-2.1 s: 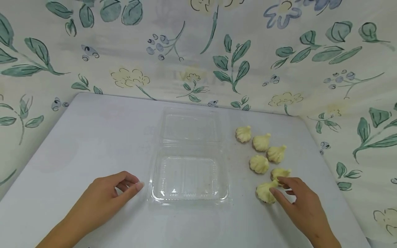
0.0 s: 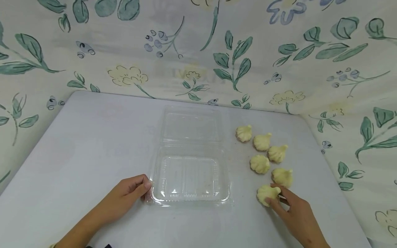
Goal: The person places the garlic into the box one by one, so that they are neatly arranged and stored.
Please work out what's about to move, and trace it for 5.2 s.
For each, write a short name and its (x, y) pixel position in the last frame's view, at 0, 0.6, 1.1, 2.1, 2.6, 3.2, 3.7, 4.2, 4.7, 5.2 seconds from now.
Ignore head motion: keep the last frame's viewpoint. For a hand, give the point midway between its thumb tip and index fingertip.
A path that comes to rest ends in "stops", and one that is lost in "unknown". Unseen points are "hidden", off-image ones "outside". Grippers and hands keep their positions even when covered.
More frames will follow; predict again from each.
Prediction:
garlic bulb: (267, 196) (267, 195) (266, 191) (234, 170) (211, 173) (191, 172) (182, 169) (175, 169) (177, 168) (173, 165)
right hand: (263, 193) (265, 196) (263, 196) (232, 179) (209, 177) (189, 175) (180, 172) (173, 172) (175, 169) (175, 167)

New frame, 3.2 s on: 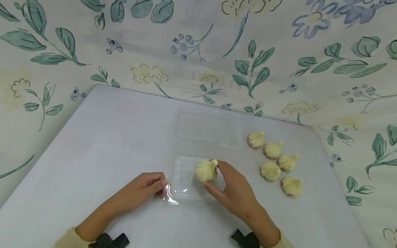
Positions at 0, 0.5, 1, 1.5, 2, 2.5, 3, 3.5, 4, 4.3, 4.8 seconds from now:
garlic bulb: (206, 172) (197, 168) (190, 167) (191, 167) (187, 164) (185, 163) (184, 161) stops
right hand: (204, 174) (194, 171) (187, 170) (189, 167) (189, 166) (189, 169) (188, 170) (187, 171) (188, 171) (185, 174) (182, 175)

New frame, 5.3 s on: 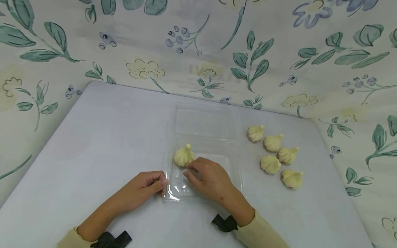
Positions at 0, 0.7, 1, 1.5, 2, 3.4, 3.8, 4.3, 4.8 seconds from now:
right hand: (182, 173) (189, 169) (192, 167) (206, 166) (221, 170) (265, 169) (276, 170) (286, 170) (289, 171)

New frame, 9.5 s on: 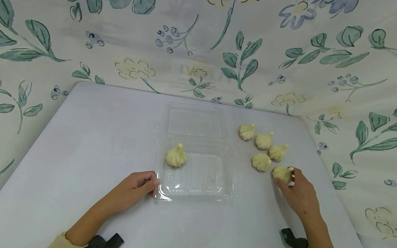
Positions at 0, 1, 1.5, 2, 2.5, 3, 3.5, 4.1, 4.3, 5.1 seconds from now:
garlic bulb: (282, 175) (278, 170) (271, 167) (257, 165) (243, 167) (224, 167) (207, 169) (188, 173) (183, 174) (176, 180)
right hand: (280, 175) (275, 170) (267, 168) (253, 166) (238, 168) (219, 168) (203, 171) (184, 175) (180, 175) (171, 181)

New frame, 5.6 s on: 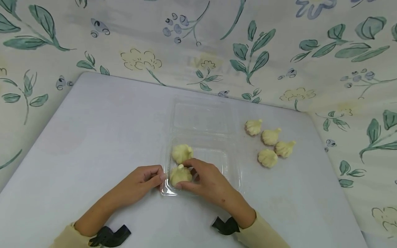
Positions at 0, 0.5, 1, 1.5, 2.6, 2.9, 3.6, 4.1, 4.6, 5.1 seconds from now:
right hand: (175, 176) (179, 175) (178, 176) (179, 174) (197, 169) (207, 164) (245, 150) (265, 152) (269, 156) (267, 156)

